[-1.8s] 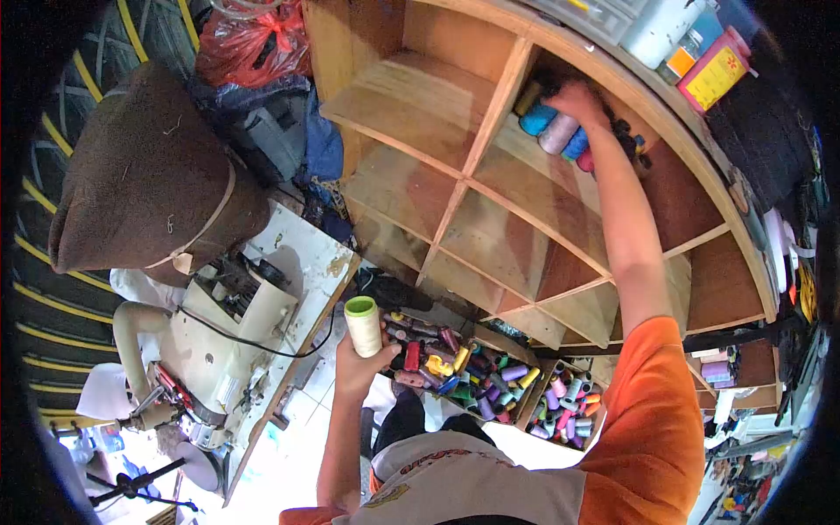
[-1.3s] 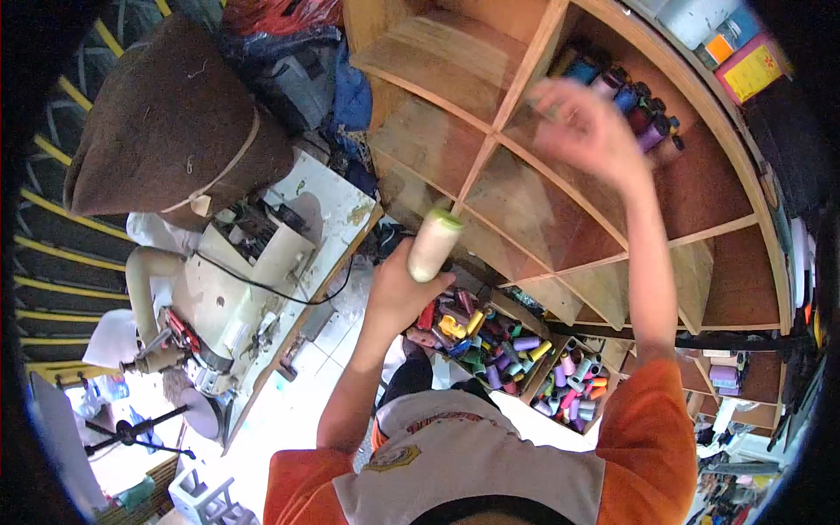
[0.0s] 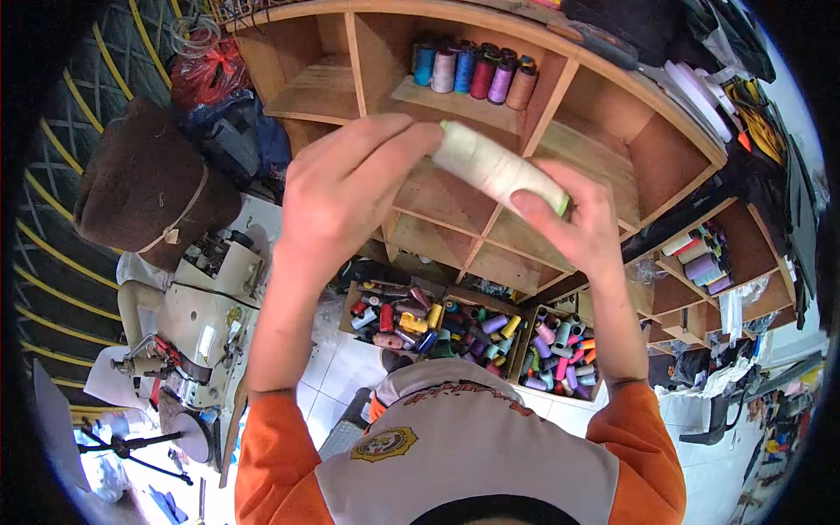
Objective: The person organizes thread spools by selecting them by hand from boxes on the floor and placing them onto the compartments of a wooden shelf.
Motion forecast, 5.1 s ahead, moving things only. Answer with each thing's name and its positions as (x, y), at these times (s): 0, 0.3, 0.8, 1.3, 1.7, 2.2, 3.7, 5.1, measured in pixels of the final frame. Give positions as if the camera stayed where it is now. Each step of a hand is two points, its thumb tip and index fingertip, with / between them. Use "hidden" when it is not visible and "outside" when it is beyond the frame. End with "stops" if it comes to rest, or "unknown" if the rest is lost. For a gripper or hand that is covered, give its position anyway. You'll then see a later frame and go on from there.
cream thread spool with green core: (499, 171) (476, 220) (439, 157) (382, 115) (394, 63) (401, 67) hidden (405, 58)
left hand: (407, 151)/(424, 128) (425, 175)/(438, 164) (425, 179)/(429, 166) (391, 145)/(384, 125) (382, 181)/(379, 181) (383, 211)/(379, 203) (456, 362)/(459, 349) (398, 259)/(416, 247)
right hand: (513, 202)/(523, 177) (505, 243)/(498, 195) (451, 190)/(458, 169) (391, 127)/(402, 107) (399, 62)/(416, 54) (411, 66)/(420, 50) (474, 369)/(479, 356) (425, 262)/(442, 264)

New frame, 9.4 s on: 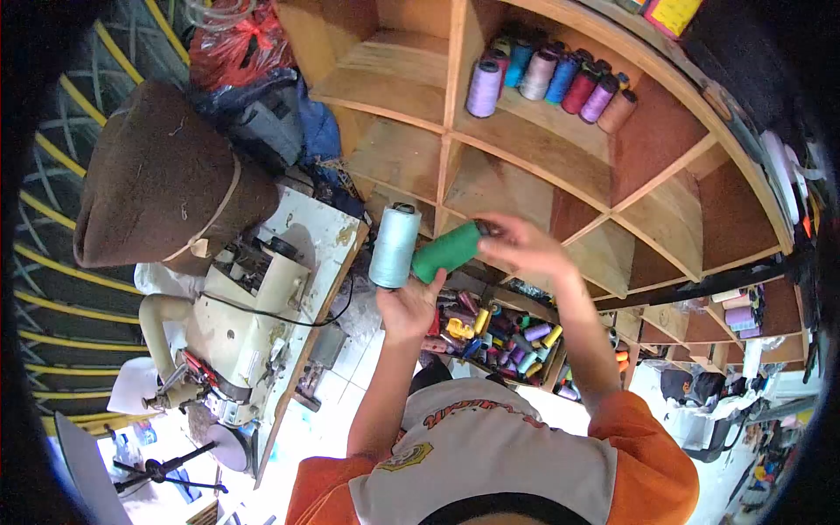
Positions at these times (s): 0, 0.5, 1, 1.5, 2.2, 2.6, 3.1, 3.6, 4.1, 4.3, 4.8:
green thread spool: (448, 251) (481, 110) (475, 106) stops
pale blue thread spool: (394, 245) (413, 263) (422, 262) (553, 179) (531, 70) (529, 75) hidden hidden hidden hidden hidden
dark gray thread spool: hidden hidden hidden hidden hidden hidden hidden (530, 341) (531, 336) (543, 326) (547, 326)
pale blue thread spool: hidden hidden hidden hidden hidden hidden hidden (529, 358) (557, 352) (569, 339) (580, 338)
left hand: (383, 263)/(405, 242) (395, 274)/(415, 250) (403, 271)/(423, 248) (492, 219)/(482, 182) (431, 314)/(428, 292) (431, 298)/(432, 282) (490, 352)/(493, 344) (521, 340)/(526, 328) (531, 346)/(527, 336) (542, 333)/(539, 320) (552, 337)/(550, 325)
right hand: (479, 246)/(475, 226) (481, 100)/(496, 82) (487, 126)/(514, 103) (539, 190)/(535, 174) (519, 85)/(540, 76) (519, 100)/(534, 88) (573, 312)/(568, 311) (522, 363)/(532, 361) (554, 355)/(555, 354) (565, 342)/(572, 340) (577, 340)/(578, 338)

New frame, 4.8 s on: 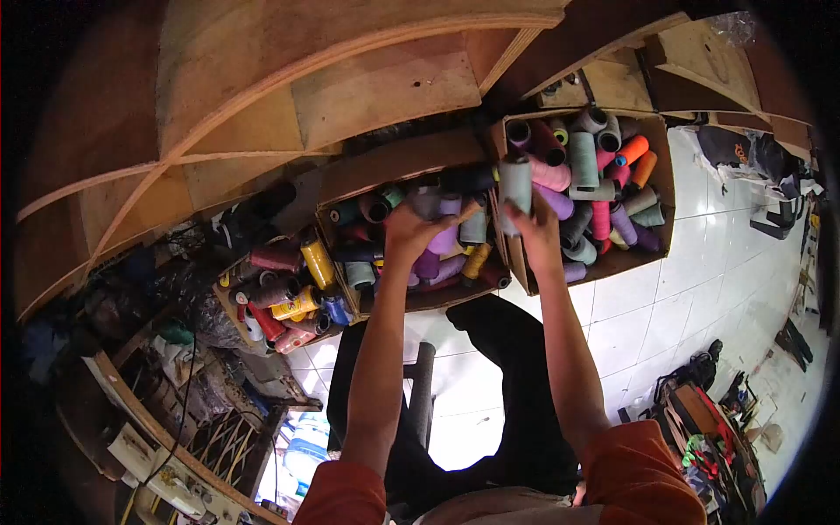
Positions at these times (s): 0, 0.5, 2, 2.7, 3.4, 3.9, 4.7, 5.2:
dark gray thread spool: (424, 201) (356, 264) hidden hidden hidden hidden hidden hidden
pale blue thread spool: (514, 192) (380, 282) hidden (119, 519) hidden hidden hidden hidden
light purple thread spool: (446, 223) hidden (121, 508) (118, 489) hidden hidden (93, 482) hidden
left hand: (449, 216)/(434, 191) (378, 306)/(389, 269) unknown
right hand: (507, 206)/(511, 190) (391, 310)/(408, 266) unknown

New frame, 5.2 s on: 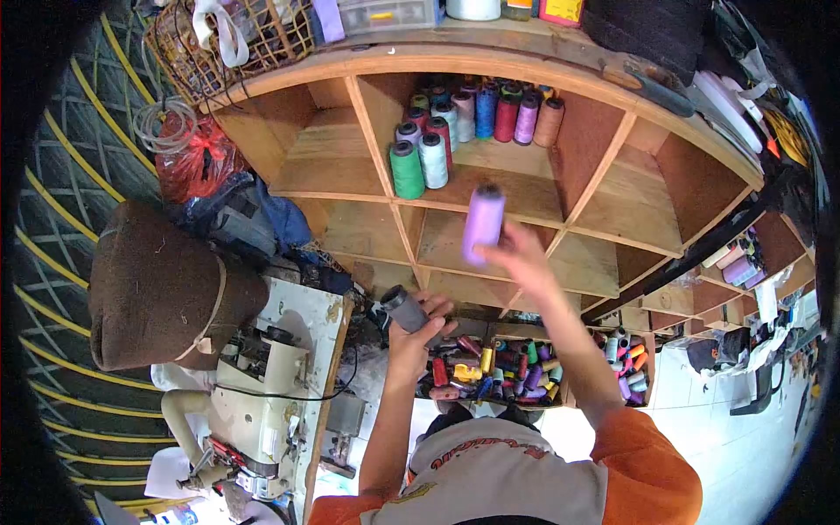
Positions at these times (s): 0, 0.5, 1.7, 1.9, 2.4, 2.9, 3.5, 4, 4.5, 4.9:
dark gray thread spool: (404, 310) (391, 330) (467, 300) (490, 273) (497, 128) stops
light purple thread spool: (483, 224) (484, 135) (469, 132) stops
tan thread spool: hidden hidden hidden hidden hidden hidden (568, 354) (548, 363) (544, 374) (535, 385)
left hand: (441, 320)/(427, 294) (423, 339)/(408, 322) (474, 317)/(467, 295) (479, 272)/(488, 270) (424, 351)/(430, 343) (436, 361)/(431, 354) (532, 371)/(528, 370) (528, 354)/(525, 339) (532, 371)/(527, 360) (537, 394)/(529, 373)
right hand: (478, 250)/(480, 226) (475, 145)/(485, 138) (484, 307)/(458, 284) (505, 280)/(501, 252) (486, 140)/(499, 130) (493, 149)/(505, 139) (583, 367)/(580, 368) (552, 357)/(554, 363) (553, 370)/(550, 369) (538, 379)/(540, 374)

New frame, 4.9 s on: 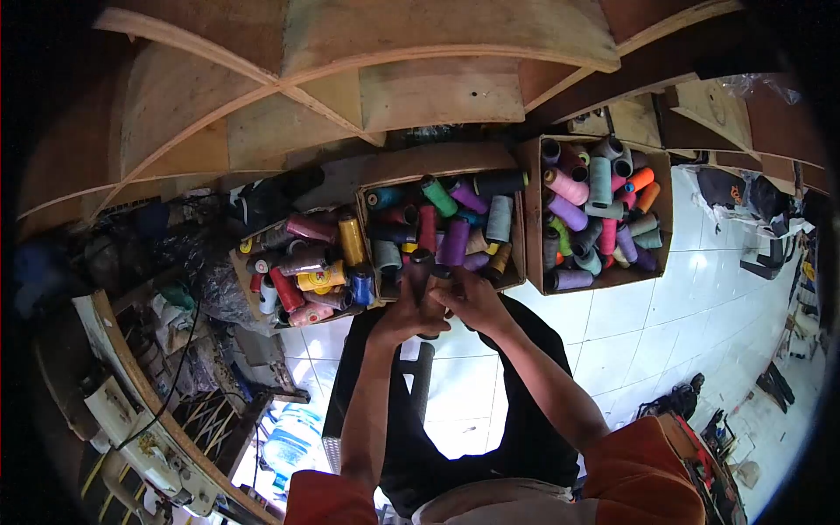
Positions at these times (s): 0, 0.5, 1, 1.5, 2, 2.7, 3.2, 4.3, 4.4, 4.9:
tan thread spool: (434, 299) (410, 301) (401, 259) hidden hidden (296, 297) (149, 401) (98, 436) (110, 427) (107, 420)
large black thread spool: (499, 182) (492, 185) (436, 271) (399, 305) (379, 323) (329, 306) (174, 428) (104, 452) (117, 441) (113, 433)
light gray thread spool: (499, 218) (499, 218) (499, 218) (499, 217) (472, 207) (459, 218) hidden hidden hidden hidden
left hand: (442, 322)/(424, 266) (412, 315)/(419, 277) (380, 250)/(404, 237) (372, 311)/(422, 258) (356, 331)/(396, 274) (299, 328)/(336, 253) (150, 470)/(159, 370) (102, 474)/(94, 425) (112, 464)/(108, 415) (107, 455)/(105, 407)
right hand: (432, 297)/(445, 271) (509, 192)/(503, 166) (465, 267)/(426, 247) (502, 217)/(515, 206) (469, 224)/(481, 191) (456, 253)/(457, 207) unknown

